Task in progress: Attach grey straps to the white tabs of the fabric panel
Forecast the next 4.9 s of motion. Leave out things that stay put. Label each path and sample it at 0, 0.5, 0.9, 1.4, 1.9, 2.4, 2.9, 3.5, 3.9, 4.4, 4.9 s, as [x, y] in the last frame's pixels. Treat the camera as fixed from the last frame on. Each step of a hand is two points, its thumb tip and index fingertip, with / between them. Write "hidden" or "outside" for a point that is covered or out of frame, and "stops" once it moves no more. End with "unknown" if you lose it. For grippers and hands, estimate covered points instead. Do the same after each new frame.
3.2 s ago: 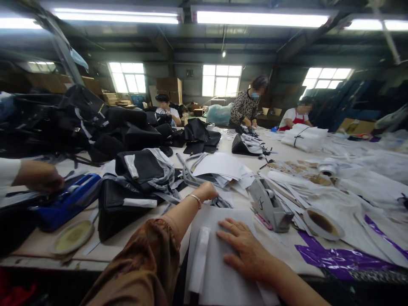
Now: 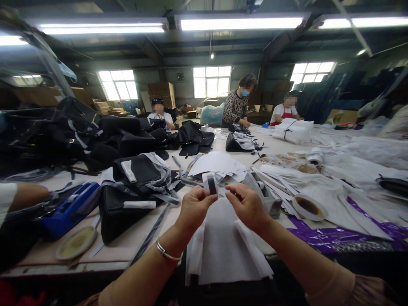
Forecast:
grey plastic-sleeved strap: [211, 185] [215, 190] [211, 189] [212, 189] [215, 187] [211, 187] [211, 195] [211, 202] [211, 201] [211, 209] [208, 207]
right hand: [225, 194]/[221, 192] [218, 205]/[219, 209] [219, 206]/[218, 212] [215, 209]/[216, 214] [221, 201]/[226, 208] [217, 212]/[216, 216] [214, 210]/[221, 216] [217, 198]/[223, 206] [214, 213]/[217, 216] [214, 201]/[220, 210] [208, 213]/[216, 218]

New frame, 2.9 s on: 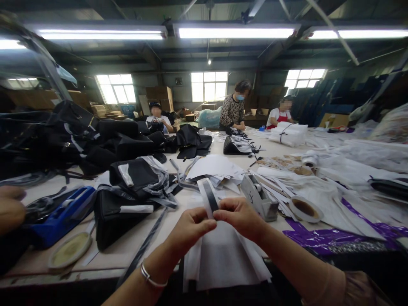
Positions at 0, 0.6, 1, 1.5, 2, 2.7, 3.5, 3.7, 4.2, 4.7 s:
grey plastic-sleeved strap: [209, 198] [209, 205] [210, 204] [210, 212] [206, 210] [209, 212] [214, 199] [214, 201] [211, 212] [213, 216]
left hand: [214, 217]/[212, 220] [214, 220]/[214, 225] [214, 203]/[210, 217] [215, 219]/[211, 229] [209, 202]/[203, 209] [208, 198]/[205, 200] [210, 197]/[206, 200] [209, 200]/[206, 202] [199, 220]/[194, 224] [200, 255]/[193, 267]
right hand: [212, 213]/[219, 219] [215, 201]/[221, 209] [212, 216]/[215, 219] [212, 205]/[218, 214] [206, 216]/[214, 221] [208, 210]/[215, 216] [219, 191]/[224, 196] [217, 194]/[223, 200] [213, 206]/[221, 212] [213, 214]/[220, 223]

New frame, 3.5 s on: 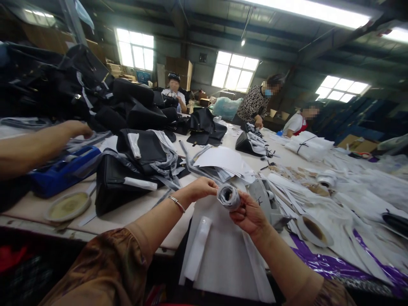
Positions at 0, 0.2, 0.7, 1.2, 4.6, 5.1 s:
grey plastic-sleeved strap: [228, 197] [227, 199] [223, 211] [226, 216] hidden hidden
white paper strip with brown backing: hidden hidden hidden hidden [302, 176] [287, 224]
left hand: [223, 194]/[218, 195] [221, 196]/[217, 197] [208, 215]/[201, 217] [206, 255]/[196, 265] unknown
right hand: [238, 191]/[240, 197] [235, 194]/[238, 201] [228, 206]/[234, 214] [227, 214]/[231, 226] [303, 180]/[297, 181] [294, 233]/[283, 229]

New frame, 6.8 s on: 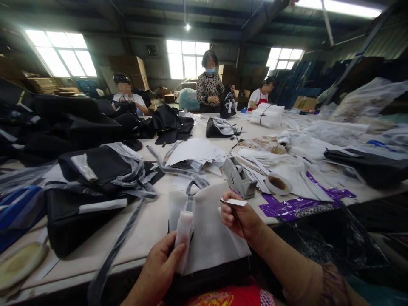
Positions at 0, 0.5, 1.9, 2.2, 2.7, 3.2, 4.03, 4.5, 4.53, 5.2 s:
grey plastic-sleeved strap: [190, 207] [188, 207] [186, 209] [183, 211] [179, 217] [177, 227] [174, 231] hidden hidden hidden
white paper strip with brown backing: [234, 203] [215, 241] [191, 243] [191, 255] [185, 260] [193, 260] [194, 256] [168, 251] [168, 251] [169, 256]
left hand: [186, 242]/[189, 241] [185, 243]/[188, 244] [182, 247]/[184, 227] [181, 250]/[181, 228] [178, 252]/[178, 228] [182, 253]/[180, 246] [180, 250]/[184, 247] [180, 249]/[178, 265] [179, 249]/[178, 265] [184, 258]/[187, 259]
right hand: [225, 201]/[225, 199] [211, 249]/[203, 225] [189, 241]/[184, 249] [185, 251]/[175, 252] [170, 253]/[173, 248] [180, 258]/[179, 258] [206, 278]/[188, 250] [178, 245]/[177, 255] [178, 245]/[178, 255] [175, 249]/[174, 255]

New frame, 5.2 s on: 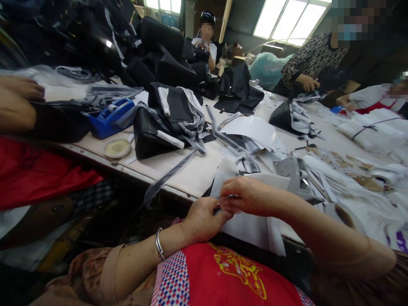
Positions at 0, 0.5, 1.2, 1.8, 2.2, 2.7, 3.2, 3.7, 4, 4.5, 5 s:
grey plastic-sleeved strap: hidden hidden hidden [225, 193] [230, 187] [240, 179] [244, 179] [235, 185] [231, 189] [229, 189] [228, 186]
white paper strip with brown backing: [219, 205] hidden hidden [222, 205] [222, 203] [222, 200] [225, 200] stops
left hand: [231, 214]/[229, 216] [232, 213]/[229, 216] [230, 209]/[229, 215] [230, 209]/[222, 218] [233, 206]/[230, 211] [237, 206]/[230, 205] [240, 206]/[233, 205] [235, 205]/[233, 206] [231, 207]/[231, 207] [228, 207]/[229, 207] [227, 205]/[229, 203]
right hand: [229, 203]/[226, 208] [228, 203]/[231, 209] [223, 207]/[221, 208] [234, 213]/[228, 211] [252, 209]/[243, 200] [323, 186]/[321, 189] [328, 202]/[325, 207] [284, 214]/[278, 215] [237, 207]/[235, 218] [232, 202]/[233, 216] [234, 206]/[230, 210]

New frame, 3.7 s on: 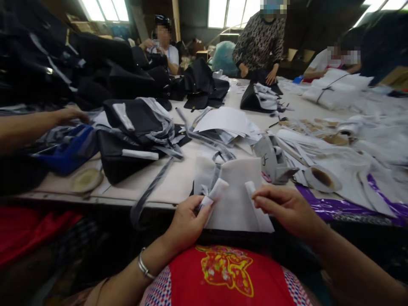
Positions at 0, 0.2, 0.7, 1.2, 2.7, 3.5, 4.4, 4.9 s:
grey plastic-sleeved strap: [210, 184] [208, 189] [208, 189] [206, 187] [210, 174] [207, 201] stops
white paper strip with brown backing: [207, 202] [206, 203] [209, 203] [208, 201] [197, 201] stops
grey plastic-sleeved strap: [199, 137] [199, 137] [199, 137] [199, 137] [199, 137] [199, 137] [199, 137] [210, 142]
left hand: [211, 205]/[212, 206] [208, 208]/[210, 208] [207, 209]/[209, 208] [205, 207]/[207, 204] [208, 204]/[202, 205] [197, 176]/[196, 177] [236, 170]/[243, 167] [209, 140]/[217, 137]
right hand: [255, 200]/[252, 202] [211, 208]/[212, 219] [209, 203]/[214, 216] [212, 206]/[210, 211] [210, 211]/[202, 209] [268, 178]/[263, 177] [250, 165]/[246, 157] [258, 171]/[252, 168]

